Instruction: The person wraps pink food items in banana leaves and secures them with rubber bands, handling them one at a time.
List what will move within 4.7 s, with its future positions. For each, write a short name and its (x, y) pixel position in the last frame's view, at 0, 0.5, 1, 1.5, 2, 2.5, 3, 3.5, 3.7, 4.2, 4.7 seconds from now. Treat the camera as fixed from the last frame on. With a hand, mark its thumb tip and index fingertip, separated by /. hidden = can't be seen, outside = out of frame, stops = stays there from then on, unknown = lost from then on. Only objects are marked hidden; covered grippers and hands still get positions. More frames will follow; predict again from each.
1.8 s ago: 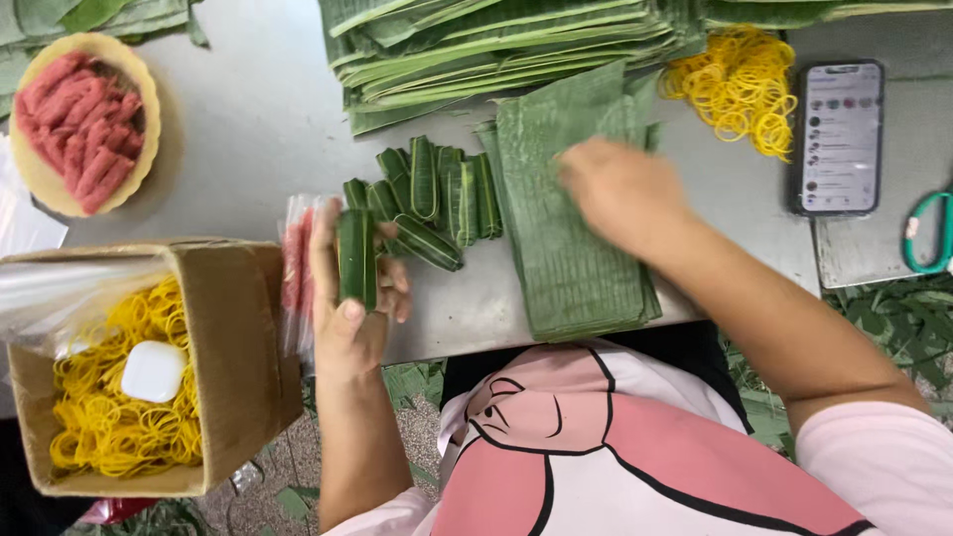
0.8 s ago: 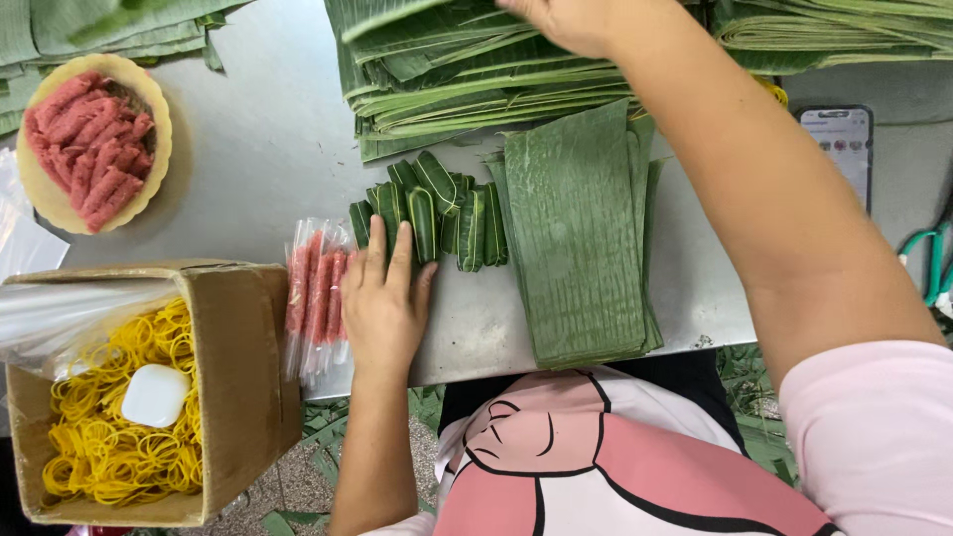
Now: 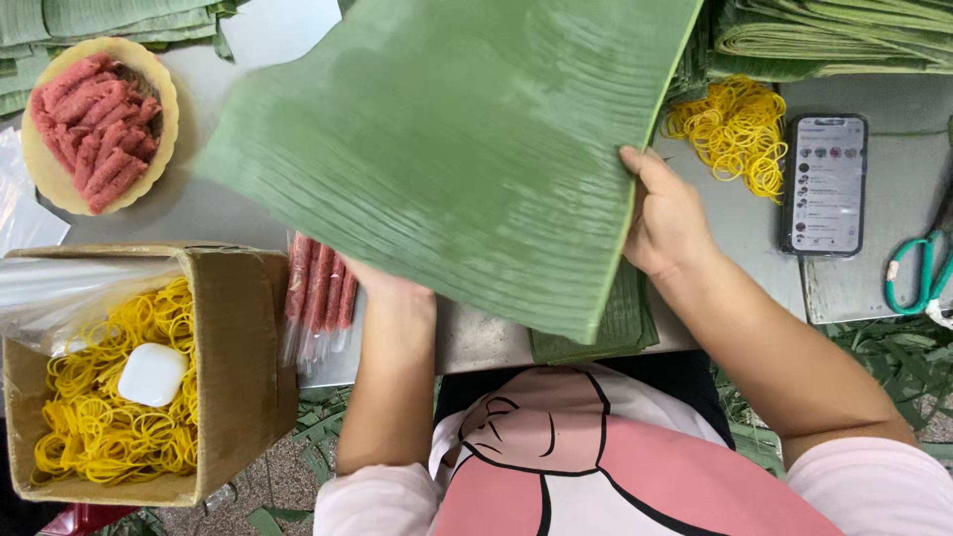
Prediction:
large banana leaf: (469, 149) (502, 137) (538, 138) (507, 131) (518, 158) (551, 135) (477, 95) (509, 153) (520, 157) (525, 164) (538, 170)
left hand: (323, 196)/(377, 144) (405, 196)/(423, 179) (317, 170)/(343, 155) (396, 181)/(413, 152) (443, 187)/(444, 167) (465, 208)/(477, 181) (508, 239)/(507, 226) (480, 210)/(467, 175) (490, 209)/(477, 176) (499, 212)/(489, 182) (508, 217)/(501, 189)
right hand: (628, 146)/(604, 129) (562, 222)/(560, 222) (657, 208)/(644, 226) (523, 301)/(538, 309) (603, 215)/(581, 230) (629, 285)/(614, 286) (813, 220)/(866, 183) (822, 214)/(860, 184) (822, 216)/(863, 187) (834, 239)/(867, 219) (845, 258)/(853, 229)

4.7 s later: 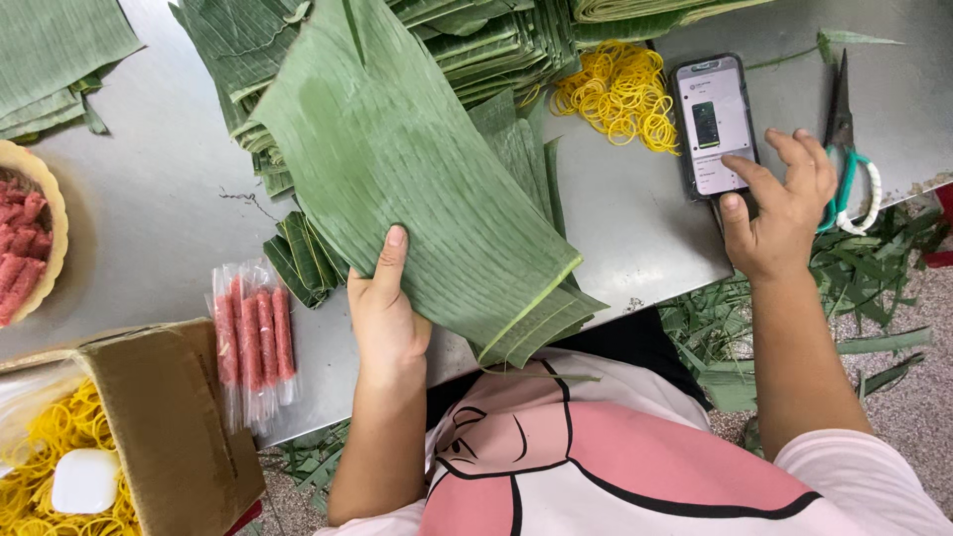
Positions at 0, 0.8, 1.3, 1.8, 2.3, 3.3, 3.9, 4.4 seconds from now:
large banana leaf: (414, 182) (408, 173) (99, 305) (182, 155) (162, 148) stops
pale banana leaf strip: hidden hidden hidden hidden (650, 141) hidden (447, 45) (447, 45)
left hand: (396, 234)/(388, 208) (425, 246)/(433, 218) outside (127, 154)/(107, 134) (499, 270)/(501, 198) (445, 276)/(456, 255) (525, 295)/(531, 270) (350, 227)/(360, 183)
right hand: (725, 197)/(731, 167) (581, 266)/(582, 276) (760, 225)/(772, 248) (740, 244)/(742, 257) (705, 278)/(684, 304) unknown

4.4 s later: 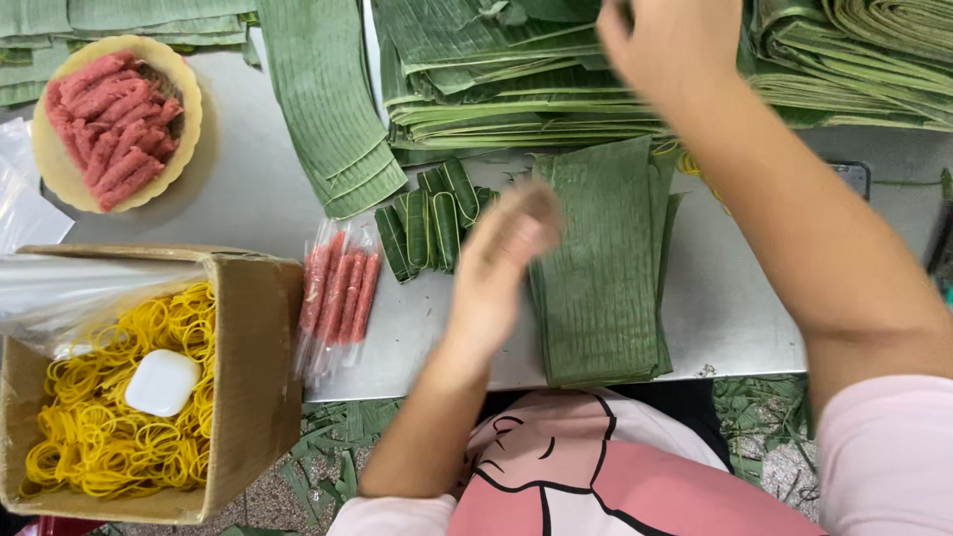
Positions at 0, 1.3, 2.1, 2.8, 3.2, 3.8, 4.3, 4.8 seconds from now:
dark banana leaf strip: hidden (555, 198) (609, 345) (599, 243) (609, 249) (605, 242) (604, 230) (608, 240)
pink meat stick in plastic: hidden hidden hidden (372, 273) (456, 321) (607, 298) hidden hidden
left hand: (525, 225)/(534, 185) (536, 256)/(539, 231) (623, 355)/(606, 341) (344, 263)/(321, 252) (472, 313)/(459, 303) (573, 299)/(559, 303) (589, 298)/(589, 277) (595, 309)/(592, 292)

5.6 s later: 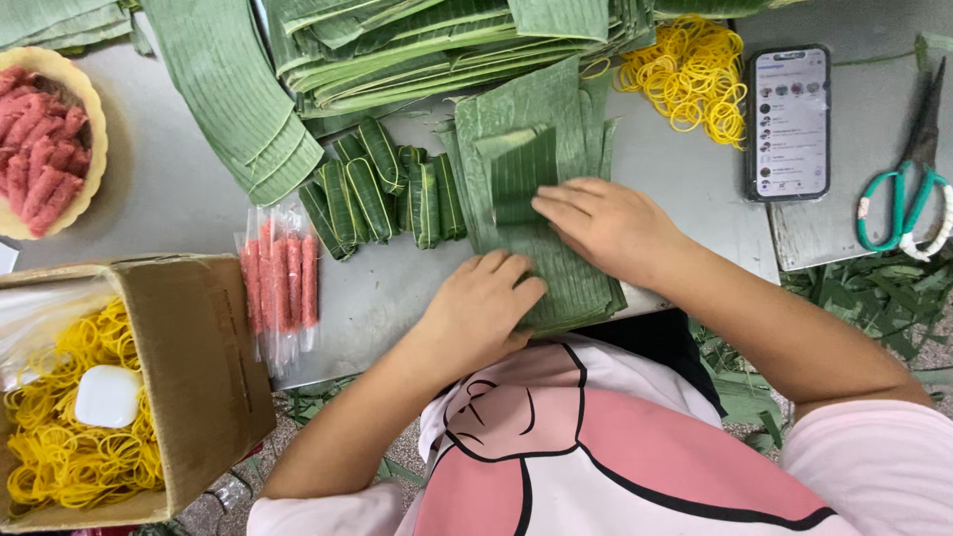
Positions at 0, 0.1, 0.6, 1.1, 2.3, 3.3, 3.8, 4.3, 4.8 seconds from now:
dark banana leaf strip: (521, 179) (524, 202) (530, 213) (529, 202) hidden hidden hidden hidden hidden
banana leaf wrapper sheet: (533, 208) (531, 201) (540, 203) (539, 194) (530, 151) (531, 179) (563, 236) (581, 257) (591, 309)
left hand: (524, 335)/(537, 289) (524, 336)/(535, 292) (531, 278)/(534, 257) (539, 261)/(534, 230) (519, 194)/(514, 170) (558, 201)/(549, 182) (568, 253)/(556, 176) (576, 331)/(556, 192) (580, 332)/(593, 226)
right hand: (563, 232)/(541, 203) (565, 250)/(543, 221) (582, 279)/(557, 237) (559, 260)/(554, 225) (571, 202)/(546, 174) (560, 227)/(562, 161) (572, 301)/(552, 233) (597, 309)/(583, 225) (586, 335)/(568, 282)

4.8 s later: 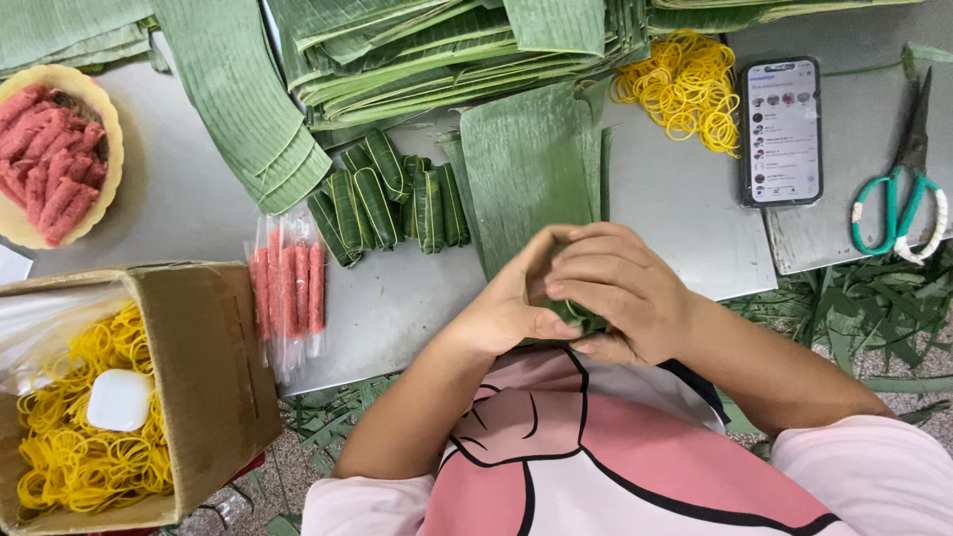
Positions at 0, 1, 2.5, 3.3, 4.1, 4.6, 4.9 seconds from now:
banana leaf wrapper sheet: (573, 310) (591, 313) (542, 283) (535, 247) (536, 260) (518, 329) (382, 255)
yellow rubber band: hidden hidden hidden (529, 247) (528, 265) (520, 329) hidden
left hand: (567, 333)/(581, 229) (574, 353)/(577, 251) (537, 346)/(547, 221) (551, 301)/(529, 199) (574, 312)/(501, 202) (525, 397)/(516, 253) (411, 267)/(367, 205)
right hand: (572, 336)/(554, 284) (596, 260)/(576, 253) (581, 248)/(577, 245) (555, 308)/(568, 292) (582, 306)/(546, 276) (550, 266)/(528, 271) (434, 242)/(441, 217)

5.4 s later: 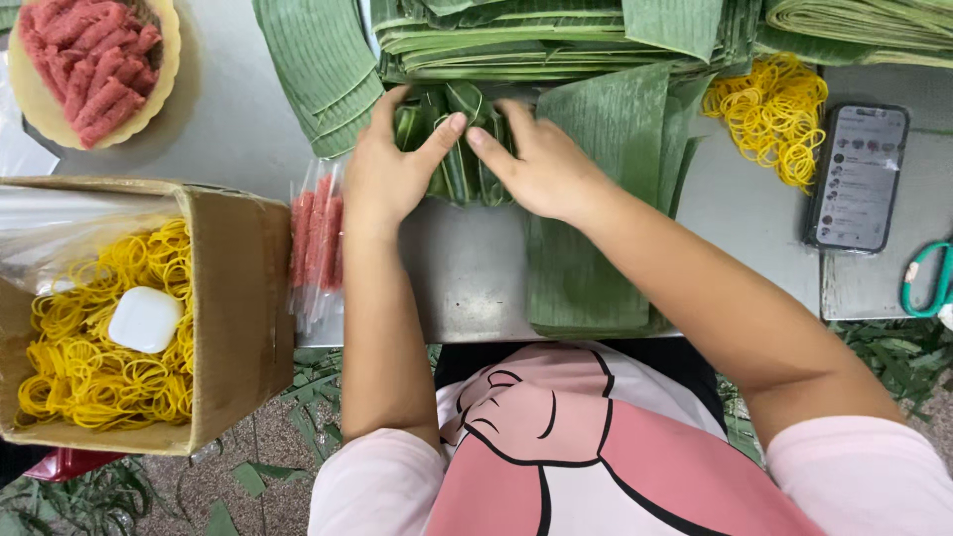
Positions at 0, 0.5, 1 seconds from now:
bunch of banana leaf parcels: (451, 146) (492, 165) (555, 129)
left hand: (450, 120)/(395, 94) (510, 181)/(435, 96) (554, 88)/(524, 53)
right hand: (471, 136)/(500, 98) (486, 226)/(549, 66) (543, 135)/(625, 71)

